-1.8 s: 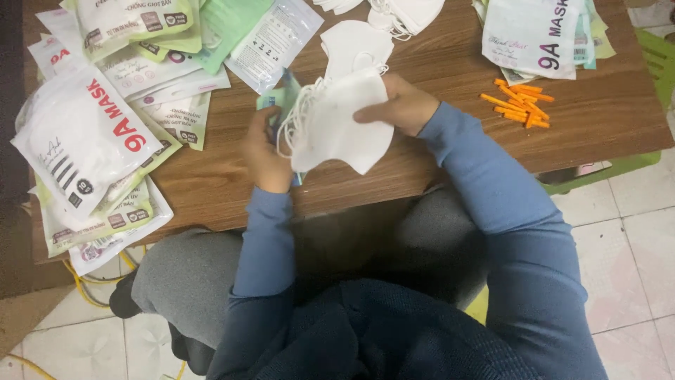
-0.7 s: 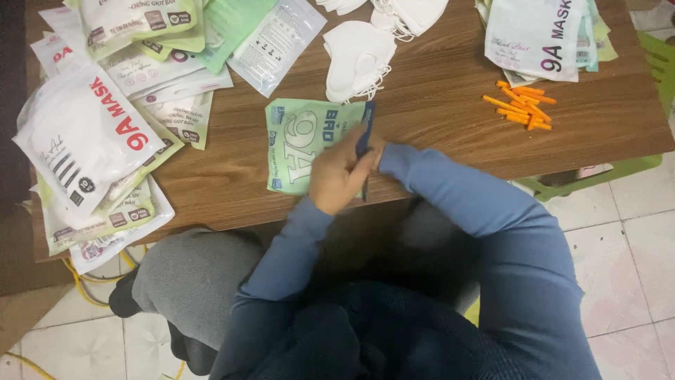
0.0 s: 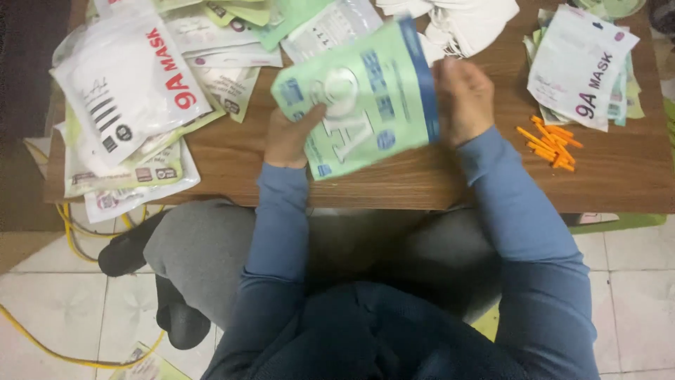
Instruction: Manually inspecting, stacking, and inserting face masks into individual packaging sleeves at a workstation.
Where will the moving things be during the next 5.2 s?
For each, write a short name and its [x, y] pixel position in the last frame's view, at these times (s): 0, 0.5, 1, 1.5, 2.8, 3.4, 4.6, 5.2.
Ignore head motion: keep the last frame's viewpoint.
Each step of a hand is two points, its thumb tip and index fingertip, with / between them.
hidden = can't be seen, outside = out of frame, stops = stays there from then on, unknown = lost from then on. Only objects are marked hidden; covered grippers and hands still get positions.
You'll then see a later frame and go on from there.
green 9A mask pouch: [356, 97] [327, 64] [161, 43] [295, 103] [259, 120] stops
small pile of white masks: [438, 44] [438, 44] [438, 44] [438, 44] [403, 64] [397, 114] [418, 109] [418, 109]
stack of folded white masks: hidden hidden hidden hidden hidden hidden [367, 114] [351, 105]
left hand: [321, 105]/[320, 95] [273, 98]/[208, 93] [187, 175]/[122, 167] [175, 200]/[113, 202] [271, 156]/[243, 137] [349, 87]/[354, 81] [358, 98]/[365, 88] [335, 87]/[342, 97]
right hand: [448, 62]/[444, 74] [354, 81]/[356, 51] [216, 18]/[215, 14] [325, 117]/[328, 101] [373, 99]/[376, 98] [396, 97]/[396, 82] [382, 117]/[390, 97] [391, 118]/[409, 75]

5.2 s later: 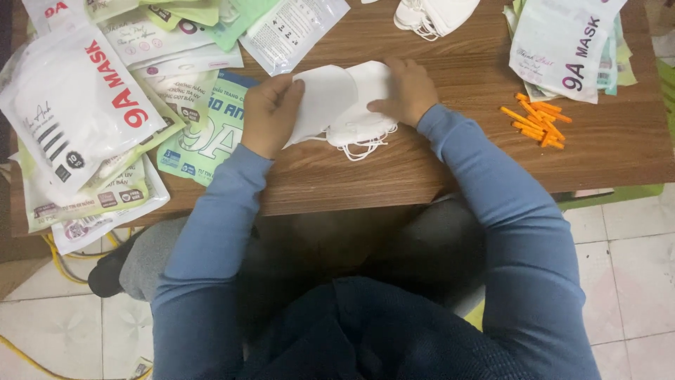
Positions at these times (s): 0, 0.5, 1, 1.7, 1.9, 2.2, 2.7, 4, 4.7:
stack of folded white masks: [320, 100] [315, 95] [314, 89] [328, 109] [319, 88] [316, 92] [318, 94] [332, 118] [318, 96]
white folded mask: hidden hidden [352, 116] [336, 109] hidden hidden hidden hidden hidden
left hand: [300, 83]/[308, 92] [290, 77]/[303, 79] [302, 83]/[308, 88] [310, 87]/[314, 104] [298, 81]/[306, 88] [293, 77]/[302, 77] [292, 77]/[301, 74] [319, 96]/[327, 94] [295, 80]/[302, 76]
right hand: [369, 108]/[385, 59] [386, 87]/[401, 54] [372, 81]/[375, 79] [359, 84]/[362, 79] [375, 84]/[387, 59] [381, 101]/[394, 58] [381, 105]/[402, 47] [354, 89]/[355, 86] [377, 101]/[388, 59]

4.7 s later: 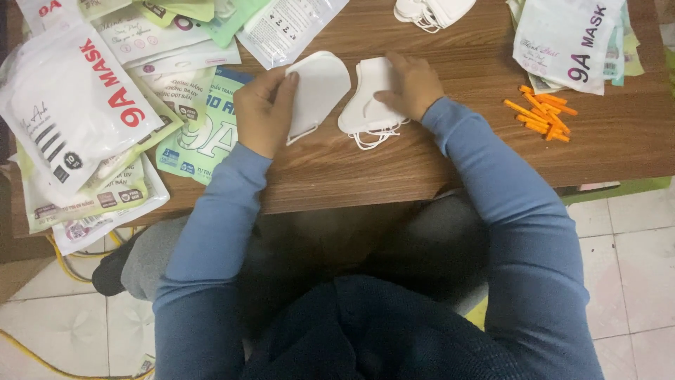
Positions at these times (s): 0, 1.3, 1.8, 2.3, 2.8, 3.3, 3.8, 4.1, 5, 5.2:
stack of folded white masks: [315, 92] [314, 85] [332, 121] [312, 93] [314, 94] [305, 85] [332, 120] [332, 121] [311, 93] [308, 93]
white folded mask: hidden [350, 111] [339, 125] hidden hidden hidden hidden hidden hidden hidden
white folded mask: hidden hidden hidden hidden hidden [375, 101] [342, 123] [340, 124] hidden hidden
left hand: [292, 76]/[299, 72] [297, 79]/[304, 87] [325, 98]/[334, 97] [290, 76]/[297, 73] [290, 75]/[297, 68] [284, 72]/[291, 65] [323, 97]/[329, 95] [327, 101]/[333, 96] [290, 76]/[295, 68] [290, 76]/[294, 68]
right hand: [376, 96]/[387, 52] [364, 93]/[368, 82] [347, 103]/[350, 94] [376, 78]/[391, 57] [385, 97]/[395, 52] [381, 73]/[387, 67] [349, 93]/[350, 87] [345, 94]/[347, 89] [389, 92]/[397, 72] [391, 67]/[397, 64]

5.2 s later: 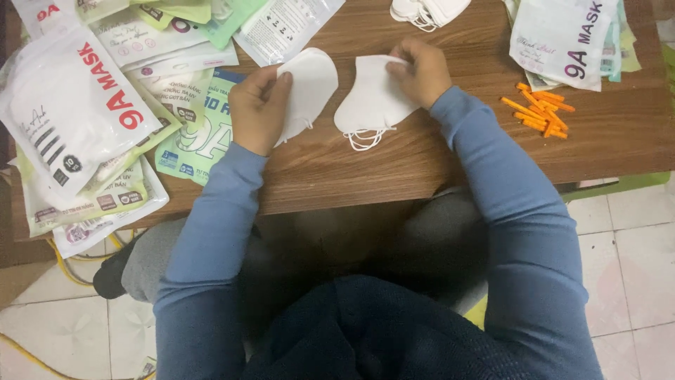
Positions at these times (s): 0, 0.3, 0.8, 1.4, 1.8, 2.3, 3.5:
small pile of white masks: [369, 116] [369, 116] [369, 116] [369, 116] [369, 116] [387, 79] [372, 105]
stack of folded white masks: [306, 92] [307, 93] [335, 115] [311, 96] [305, 94] [321, 110] [323, 110]
white folded mask: [374, 95] [356, 106] [339, 115] hidden hidden hidden hidden
left hand: [287, 75]/[291, 67] [294, 80]/[299, 75] [317, 95]/[320, 89] [285, 74]/[291, 70] [262, 73]/[258, 50] [297, 81]/[302, 65] [303, 86]/[308, 88]
right hand: [389, 65]/[394, 62] [368, 75]/[373, 69] [351, 83]/[356, 81] [383, 75]/[385, 61] [382, 97]/[395, 69] [399, 65]/[407, 51] [357, 79]/[364, 64]

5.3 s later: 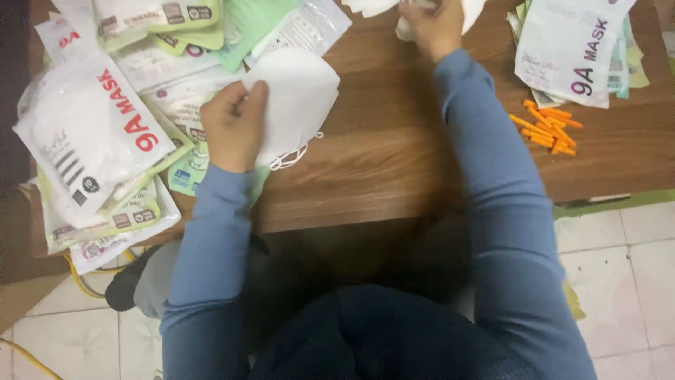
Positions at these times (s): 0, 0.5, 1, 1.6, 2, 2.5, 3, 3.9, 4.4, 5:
stack of folded white masks: [290, 103] [258, 101] [262, 96] [299, 109] [305, 115] [304, 112] [289, 103] [208, 87] [246, 92] [292, 113]
thick pile of white masks: hidden hidden outside [392, 128] [397, 135] [392, 109] [374, 101] stops
white folded mask: hidden hidden hidden hidden hidden [367, 45] [320, 38] [317, 27] [345, 30] [347, 117]
left hand: [260, 85]/[253, 114] [219, 91]/[222, 92] [221, 88]/[223, 90] [269, 89]/[274, 81] [281, 95]/[288, 91] [277, 94]/[282, 86] [257, 81]/[260, 100] [158, 71]/[172, 96] [205, 74]/[203, 108] [271, 98]/[277, 97]

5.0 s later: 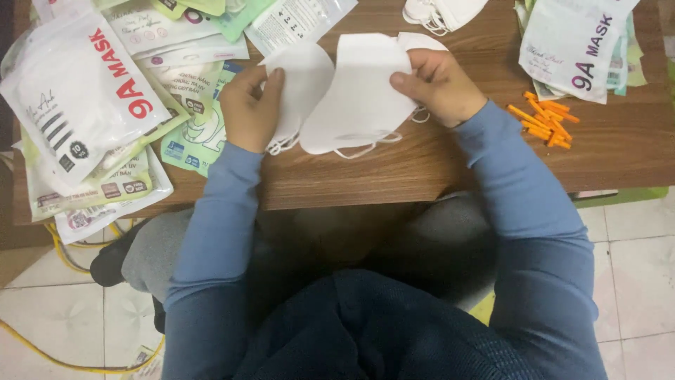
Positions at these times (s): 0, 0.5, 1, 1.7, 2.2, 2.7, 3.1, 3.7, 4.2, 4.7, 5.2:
stack of folded white masks: [297, 90] [333, 114] [311, 94] [311, 95] [321, 105] [323, 113] [316, 103] [326, 111] [322, 113] [335, 115] [332, 110]
white folded mask: [361, 93] [339, 111] hidden hidden hidden hidden hidden hidden hidden hidden hidden
white folded mask: hidden hidden hidden hidden hidden [416, 53] [369, 102] [339, 113] [346, 112] hidden hidden
left hand: [276, 72]/[282, 72] [316, 91]/[321, 89] [284, 73]/[290, 67] [287, 74]/[293, 66] [298, 90]/[297, 67] [299, 99]/[311, 90] [313, 84]/[318, 80] [302, 85]/[309, 83] [305, 82]/[313, 89] [315, 90]/[316, 89] [305, 84]/[315, 76]
right hand: [393, 79]/[390, 79] [364, 98]/[356, 95] [420, 69]/[438, 46] [427, 66]/[434, 55] [427, 70]/[436, 50] [446, 27]/[458, 19] [395, 70]/[401, 58] [371, 106]/[371, 93] [382, 98]/[382, 93] [424, 61]/[414, 58] [419, 77]/[441, 47]

